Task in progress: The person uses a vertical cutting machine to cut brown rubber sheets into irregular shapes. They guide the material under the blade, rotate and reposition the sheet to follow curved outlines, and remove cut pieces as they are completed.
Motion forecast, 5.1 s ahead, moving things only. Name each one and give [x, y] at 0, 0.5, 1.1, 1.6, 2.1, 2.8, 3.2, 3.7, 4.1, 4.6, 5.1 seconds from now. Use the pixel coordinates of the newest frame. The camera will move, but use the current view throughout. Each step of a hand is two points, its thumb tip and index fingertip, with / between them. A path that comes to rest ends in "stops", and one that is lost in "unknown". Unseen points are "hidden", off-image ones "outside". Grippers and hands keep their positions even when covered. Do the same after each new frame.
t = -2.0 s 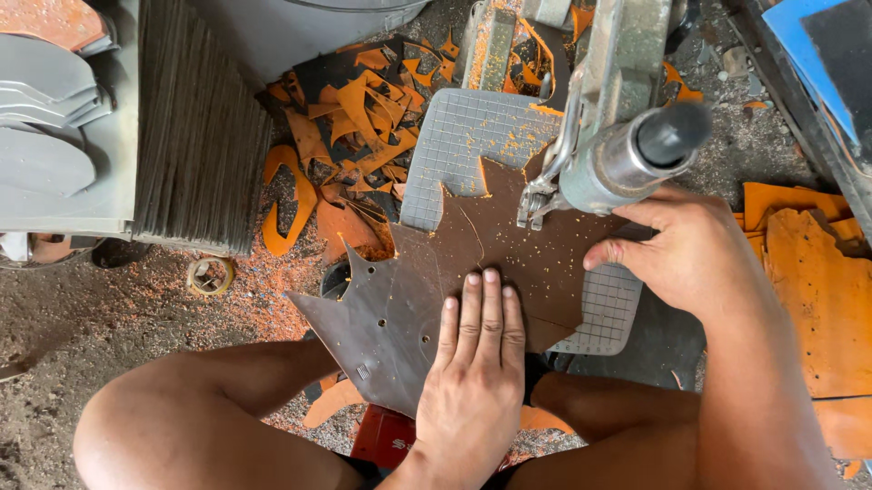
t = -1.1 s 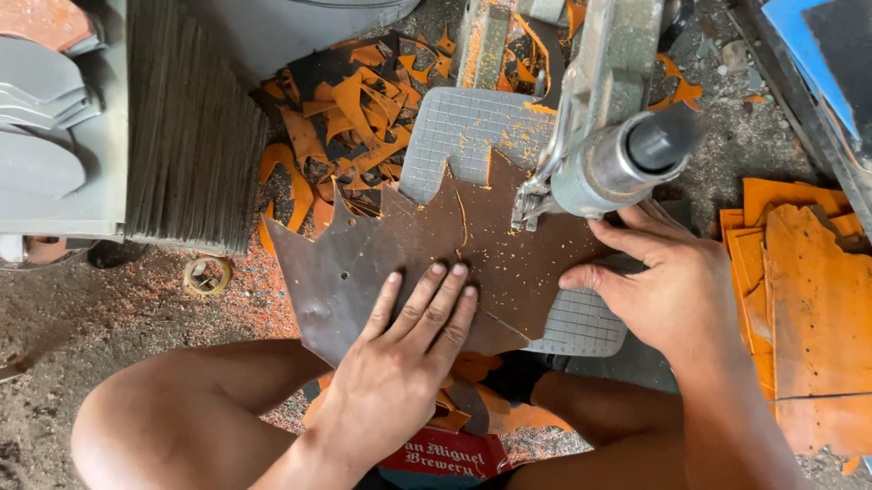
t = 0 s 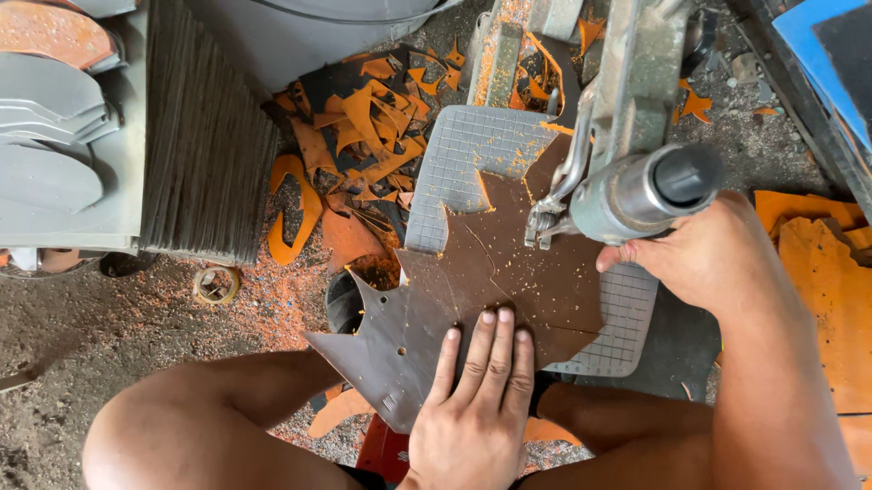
large jagged brown rubber sheet: [456, 299] [455, 291] [452, 271] [449, 258] [447, 239] [443, 190] [454, 172] [453, 164] [452, 156] [456, 137] [410, 262]
left hand: [511, 403]/[516, 333] [519, 385]/[527, 322] [509, 368]/[529, 303] [502, 369]/[529, 294] [521, 348]/[527, 297] [482, 302]/[488, 231] [485, 277]/[515, 196] [487, 267]/[518, 184] [490, 261]/[519, 177] [497, 245]/[526, 161] [469, 348]/[441, 259]
right hand: [617, 247]/[611, 225] [611, 231]/[609, 210] [640, 205]/[655, 197] [647, 196]/[662, 188] [668, 202]/[675, 202] [612, 253]/[648, 202] [606, 273]/[663, 225] [610, 266]/[654, 214] [618, 253]/[659, 175] [627, 231]/[668, 140] [576, 373]/[641, 277]

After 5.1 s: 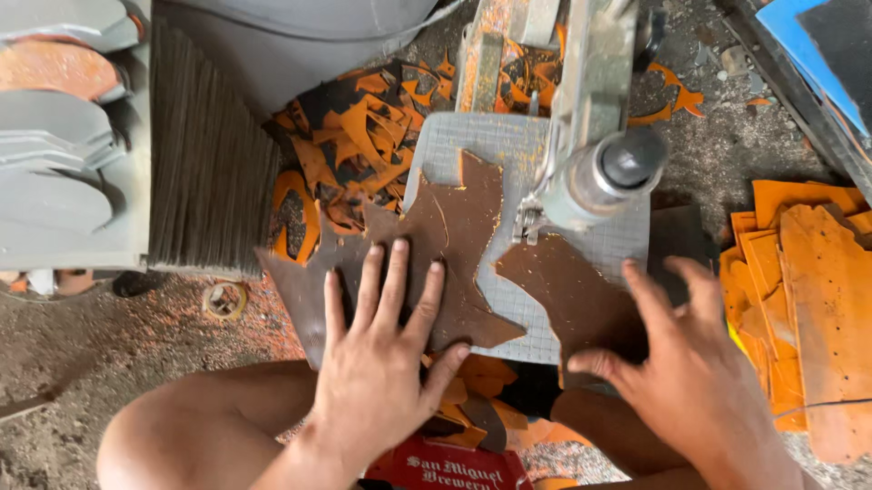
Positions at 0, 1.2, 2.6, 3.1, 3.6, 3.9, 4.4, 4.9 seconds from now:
large jagged brown rubber sheet: [405, 265] [401, 256] [392, 253] [391, 249] [391, 249] [389, 248] [383, 241] [380, 236]
small curved brown rubber piece: [579, 299] [552, 307] [542, 288] [545, 283] [546, 273] [546, 268] [545, 260] [545, 253]
left hand: [465, 346]/[434, 261] [464, 326]/[430, 244] [457, 331]/[423, 248] [458, 329]/[422, 248] [458, 328]/[423, 247] [457, 327]/[422, 246] [457, 318]/[419, 238] [455, 308]/[414, 231]
right hand: [575, 367]/[634, 270] [510, 391]/[546, 302] [492, 364]/[539, 281] [488, 352]/[540, 272] [486, 337]/[540, 258] [490, 334]/[545, 251] [489, 321]/[555, 238] [486, 310]/[556, 232]

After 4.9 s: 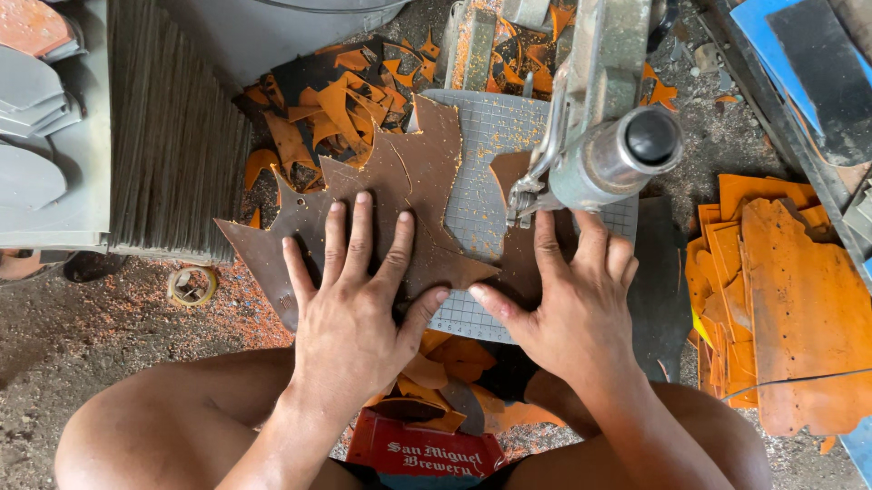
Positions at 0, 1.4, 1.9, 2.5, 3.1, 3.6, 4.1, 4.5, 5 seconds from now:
large jagged brown rubber sheet: [368, 218] [383, 247] [387, 224] [393, 198] [394, 180] [399, 162] [404, 147] [410, 116] [383, 199]
small curved brown rubber piece: [534, 238] [540, 255] [536, 254] [535, 250] [534, 243] [535, 236] [537, 232] [537, 235] [540, 228]
left hand: [445, 292]/[404, 213] [467, 328]/[430, 257] [459, 315]/[430, 235] [454, 298]/[432, 215] [452, 280]/[435, 195] [449, 264]/[442, 180] [444, 249]/[442, 166] [463, 218]/[451, 132] [460, 277]/[442, 214]
right hand: [475, 295]/[546, 218] [561, 338]/[558, 279] [549, 339]/[556, 273] [543, 335]/[557, 266] [543, 320]/[559, 253] [538, 314]/[560, 248] [534, 306]/[558, 243] [537, 300]/[558, 234] [533, 294]/[557, 230]

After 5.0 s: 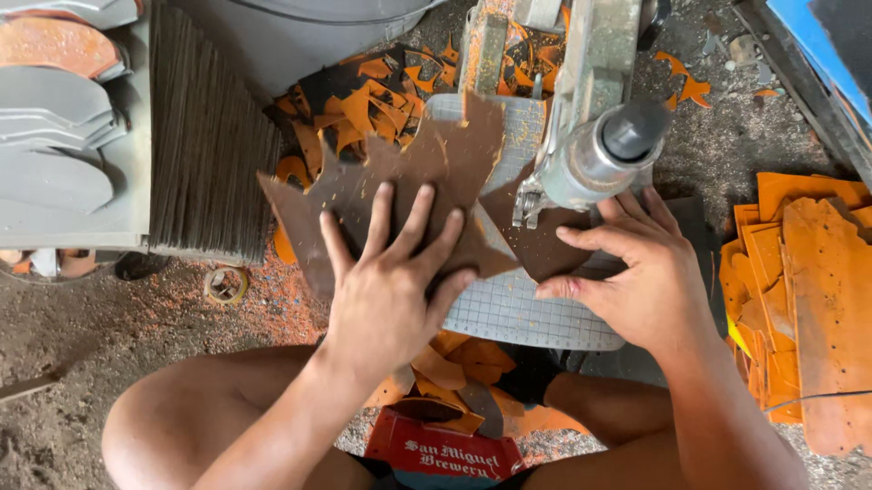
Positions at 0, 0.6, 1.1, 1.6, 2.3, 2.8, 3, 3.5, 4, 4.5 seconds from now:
large jagged brown rubber sheet: [395, 201] [419, 150] [422, 137] [430, 122] [448, 93] [456, 80] [463, 75] [396, 159] [409, 217] [415, 197]
small curved brown rubber piece: [552, 229] [550, 227] [547, 222] [550, 218] [554, 214] [557, 213] [558, 208] [556, 214] [561, 218] [565, 220]
left hand: [470, 278]/[453, 216] [468, 244]/[469, 176] [472, 230]/[473, 167] [473, 219]/[478, 155] [476, 201]/[494, 137] [476, 191]/[502, 129] [477, 185]/[508, 127] [456, 255]/[449, 183] [516, 270]/[473, 216] [514, 263]/[477, 200]
right hand: [545, 296]/[569, 231] [534, 290]/[566, 230] [536, 282]/[571, 221] [537, 274]/[573, 217] [529, 260]/[573, 213] [530, 256]/[578, 217] [527, 251]/[576, 210] [591, 249]/[605, 177] [589, 256]/[601, 190] [579, 249]/[603, 158]

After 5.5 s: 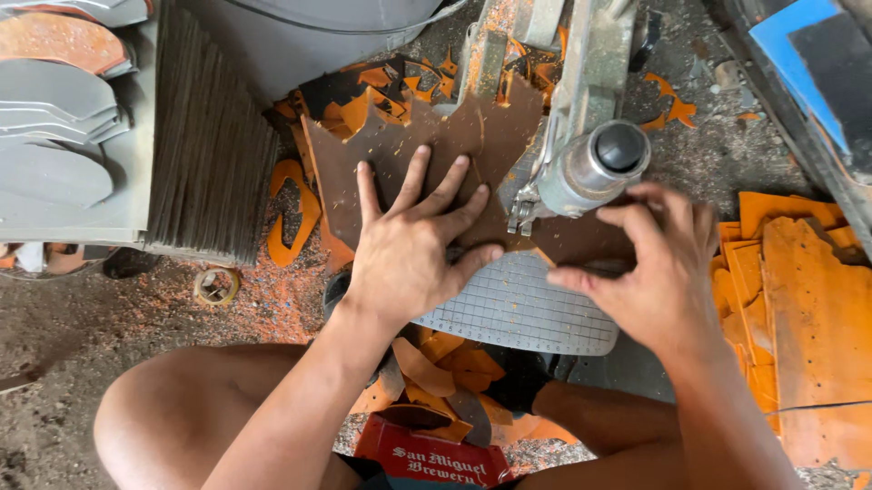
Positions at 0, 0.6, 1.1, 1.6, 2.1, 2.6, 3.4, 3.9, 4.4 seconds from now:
large jagged brown rubber sheet: [422, 170] [403, 216] [405, 214] [406, 215] [404, 234] [427, 265] [405, 349] [592, 397] [609, 314]
small curved brown rubber piece: [583, 237] [621, 294] [487, 420] [487, 420] hidden hidden hidden hidden hidden
pointed orange-backed rubber offcut: hidden [601, 249] [631, 317] [629, 350] [798, 141] [697, 39] stops
left hand: [501, 260]/[483, 192] [480, 301]/[457, 239] [484, 298]/[460, 233] [482, 294]/[459, 230] [480, 305]/[454, 237] [431, 371]/[369, 283] [312, 356]/[304, 316] [493, 341]/[502, 328] [556, 437]/[534, 340]
right hand: [555, 282]/[606, 219] [612, 295]/[627, 254] [645, 361]/[637, 309] [653, 370]/[639, 345] [810, 218]/[835, 202] [535, 336]/[540, 316] [522, 401]/[543, 369] [678, 382]/[679, 343] [719, 339]/[716, 313]

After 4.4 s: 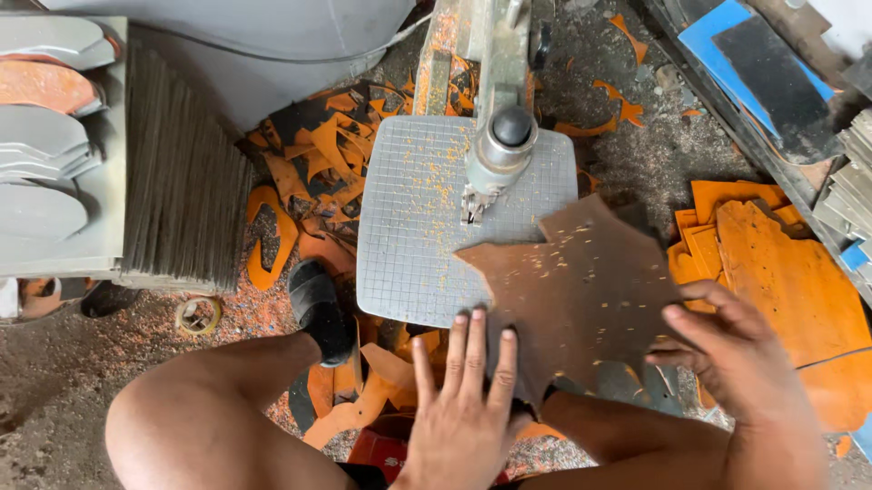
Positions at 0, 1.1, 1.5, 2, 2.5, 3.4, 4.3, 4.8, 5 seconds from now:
large jagged brown rubber sheet: [572, 299] [465, 277] [470, 266] [473, 257] [478, 258] [477, 252] [475, 240] [480, 233] [476, 225]
left hand: [532, 420]/[502, 329] [347, 337]/[388, 258] [405, 308]/[396, 243] [422, 299]/[411, 230] [439, 297]/[422, 225] [441, 275]/[415, 221] [444, 265]/[416, 212] unknown
right hand: [676, 313]/[672, 291] [499, 362]/[518, 302] [505, 351]/[520, 290] [520, 334]/[528, 274] [540, 312]/[542, 251] [566, 280]/[552, 226] [572, 265]/[563, 217] [566, 256]/[565, 216] [565, 252]/[564, 209]

